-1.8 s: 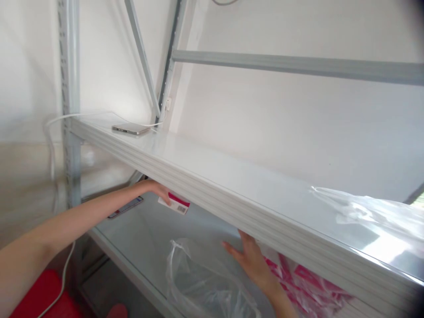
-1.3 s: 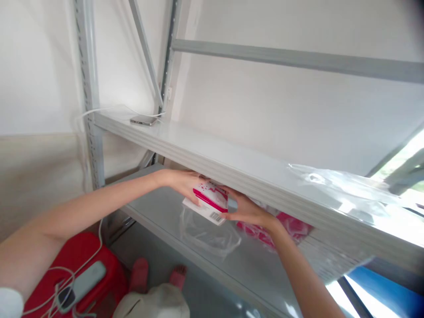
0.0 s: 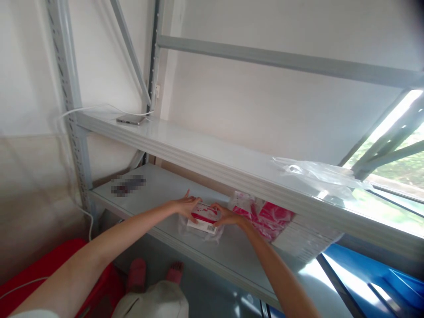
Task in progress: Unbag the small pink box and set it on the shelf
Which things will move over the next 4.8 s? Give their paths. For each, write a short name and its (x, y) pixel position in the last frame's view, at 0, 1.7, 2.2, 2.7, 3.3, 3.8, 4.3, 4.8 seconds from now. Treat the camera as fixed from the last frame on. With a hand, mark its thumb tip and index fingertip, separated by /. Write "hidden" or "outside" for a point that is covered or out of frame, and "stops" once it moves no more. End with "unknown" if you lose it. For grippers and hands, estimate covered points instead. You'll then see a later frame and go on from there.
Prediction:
small pink and white box: (205, 216) (203, 227) stops
clear plastic bag: (201, 226) (204, 216) (203, 216) (203, 220) (202, 221) (204, 222) (201, 222) (201, 221)
left hand: (196, 226)/(202, 203) (203, 191)/(202, 196) (208, 196)/(209, 200) (216, 206)/(218, 206) (208, 206)/(207, 206) (209, 214)/(207, 213) (202, 211)/(208, 210) (187, 208)/(189, 211)
right hand: (215, 225)/(209, 209) (221, 215)/(221, 203) (214, 196)/(211, 200) (214, 207)/(209, 211) (212, 207)/(206, 209) (210, 208)/(208, 214) (209, 212)/(205, 209) (217, 225)/(217, 228)

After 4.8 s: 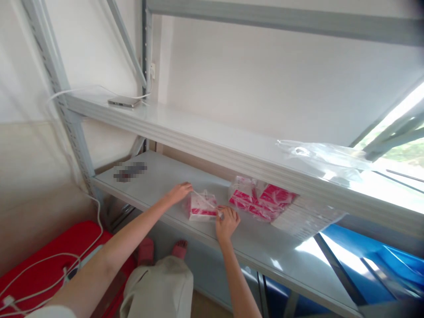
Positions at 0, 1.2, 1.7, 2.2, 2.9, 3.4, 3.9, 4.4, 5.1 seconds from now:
small pink and white box: (203, 208) (203, 206) (222, 188) (249, 194) (251, 189) stops
clear plastic bag: (203, 205) (202, 203) (220, 187) (248, 193) (250, 189) stops
left hand: (189, 193)/(192, 196) (199, 224)/(193, 202) (213, 201)/(215, 194) (245, 191)/(246, 185) (213, 212)/(213, 215) (212, 216)/(212, 216) (210, 215)/(212, 216) (210, 214)/(212, 215) (227, 190)/(228, 188)
right hand: (218, 209)/(218, 211) (209, 218)/(216, 201) (224, 204)/(232, 191) (250, 196)/(254, 190) (236, 223)/(229, 225) (236, 225)/(230, 227) (236, 226)/(230, 228) (236, 226)/(230, 228) (256, 202)/(259, 198)

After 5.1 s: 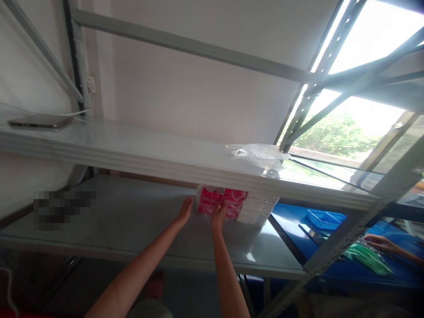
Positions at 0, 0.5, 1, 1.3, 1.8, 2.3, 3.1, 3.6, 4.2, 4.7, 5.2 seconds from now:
small pink and white box: (211, 195) (210, 197) (172, 211) (168, 218) (167, 219) (165, 220) (168, 219) (166, 232) stops
clear plastic bag: (210, 195) (210, 197) (173, 209) (168, 214) (167, 216) (164, 216) (163, 224) (169, 235) (169, 233) (169, 232) (166, 242)
left hand: (192, 200)/(193, 198) (198, 186)/(203, 190) (162, 213)/(163, 216) (148, 213)/(153, 207) (149, 211)/(148, 214) (150, 202)/(153, 203) (148, 232)/(154, 228) (168, 261)/(171, 263) (160, 219)/(164, 214) (157, 205)/(169, 207) (152, 220)/(162, 229)
right hand: (218, 205)/(221, 200) (211, 197)/(217, 194) (184, 217)/(183, 214) (176, 217)/(176, 210) (196, 216)/(192, 215) (186, 215)/(180, 214) (173, 243)/(175, 229) (187, 242)/(185, 237) (186, 223)/(185, 219) (192, 216)/(187, 215) (188, 228)/(185, 220)

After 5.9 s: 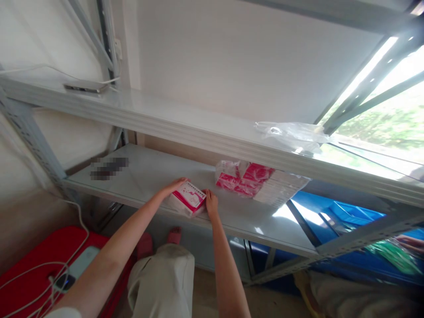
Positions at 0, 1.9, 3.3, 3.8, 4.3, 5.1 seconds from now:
small pink and white box: (188, 198) (190, 195) (162, 160) (161, 158) (157, 157) (156, 160)
clear plastic bag: (187, 202) (193, 198) (193, 198) (193, 198) (193, 198) (174, 191)
left hand: (187, 178)/(191, 183) (181, 205)/(193, 182) (157, 164)/(149, 155) (154, 161)/(150, 156) (156, 161)/(151, 158) (161, 197)/(163, 188)
right hand: (207, 190)/(201, 192) (197, 208)/(192, 183) (167, 165)/(167, 156) (165, 164)/(167, 158) (168, 166)/(168, 160) (178, 193)/(175, 188)

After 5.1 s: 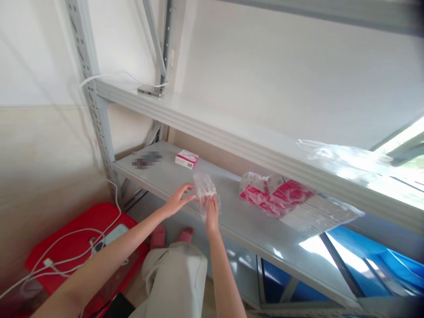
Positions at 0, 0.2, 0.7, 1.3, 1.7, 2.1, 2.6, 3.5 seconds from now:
clear plastic bag: (207, 193) (210, 199) (218, 207) (226, 213) (226, 214) (226, 218) (227, 220) (230, 221)
left hand: (194, 196)/(196, 188) (204, 199)/(204, 193) (213, 207)/(213, 199) (220, 213)/(218, 209) (208, 203)/(202, 199) (212, 209)/(209, 203) (217, 211)/(214, 207) (211, 198)/(207, 198)
right hand: (210, 196)/(205, 190) (216, 202)/(216, 192) (227, 209)/(230, 200) (242, 211)/(236, 206) (251, 211)/(247, 204) (247, 212)/(242, 207) (244, 212)/(240, 207) (253, 218)/(249, 212)

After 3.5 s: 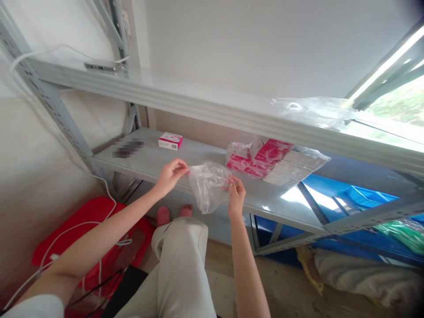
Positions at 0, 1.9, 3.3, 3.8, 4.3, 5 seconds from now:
clear plastic bag: (209, 185) (194, 172) (201, 177) (201, 178) (202, 177) (197, 177)
left hand: (189, 169)/(186, 170) (192, 169)/(192, 179) (176, 180)/(173, 176) (174, 178)/(174, 172) (176, 175)/(179, 173) (179, 180)/(180, 175)
right hand: (232, 180)/(230, 176) (203, 180)/(201, 174) (227, 190)/(224, 189) (229, 195)/(228, 194) (229, 190)/(227, 190) (214, 190)/(214, 182)

